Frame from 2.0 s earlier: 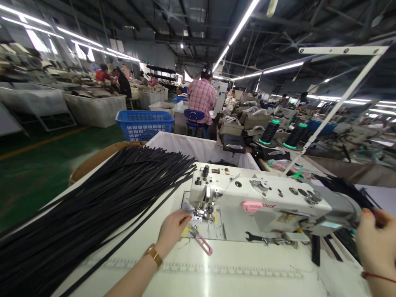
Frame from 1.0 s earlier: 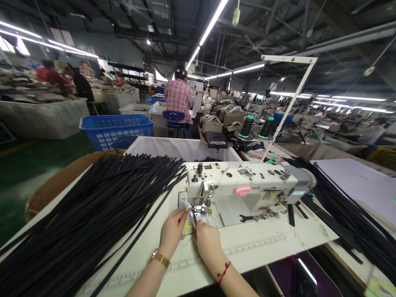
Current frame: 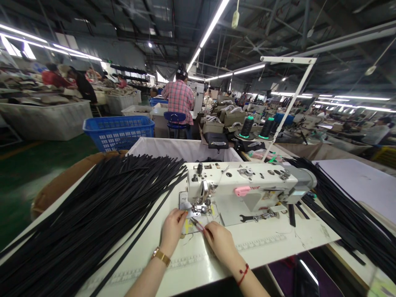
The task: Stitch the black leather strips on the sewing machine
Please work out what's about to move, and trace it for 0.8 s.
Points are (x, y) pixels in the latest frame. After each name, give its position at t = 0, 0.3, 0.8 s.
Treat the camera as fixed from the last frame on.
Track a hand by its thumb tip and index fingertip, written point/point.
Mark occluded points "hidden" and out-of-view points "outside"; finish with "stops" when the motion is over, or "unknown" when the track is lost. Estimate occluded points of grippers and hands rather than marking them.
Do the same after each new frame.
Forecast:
left hand: (186, 212)/(187, 215) (188, 214)/(187, 219) (190, 220)/(187, 226)

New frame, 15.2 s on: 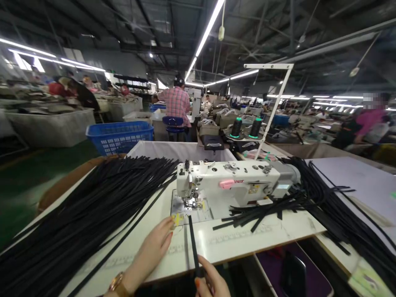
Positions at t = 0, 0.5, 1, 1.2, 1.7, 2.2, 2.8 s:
left hand: (171, 234)/(176, 225) (169, 216)/(172, 209) (181, 218)/(185, 209) stops

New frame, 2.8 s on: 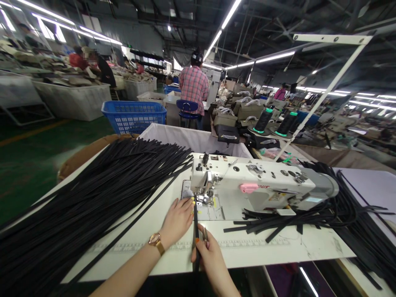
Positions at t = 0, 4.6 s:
pink thread snips: (205, 235) (171, 269)
black leather strip: (196, 227) (190, 234)
left hand: (192, 213)/(197, 204) (110, 207)/(120, 202)
right hand: (197, 236)/(197, 226) (157, 269)/(157, 262)

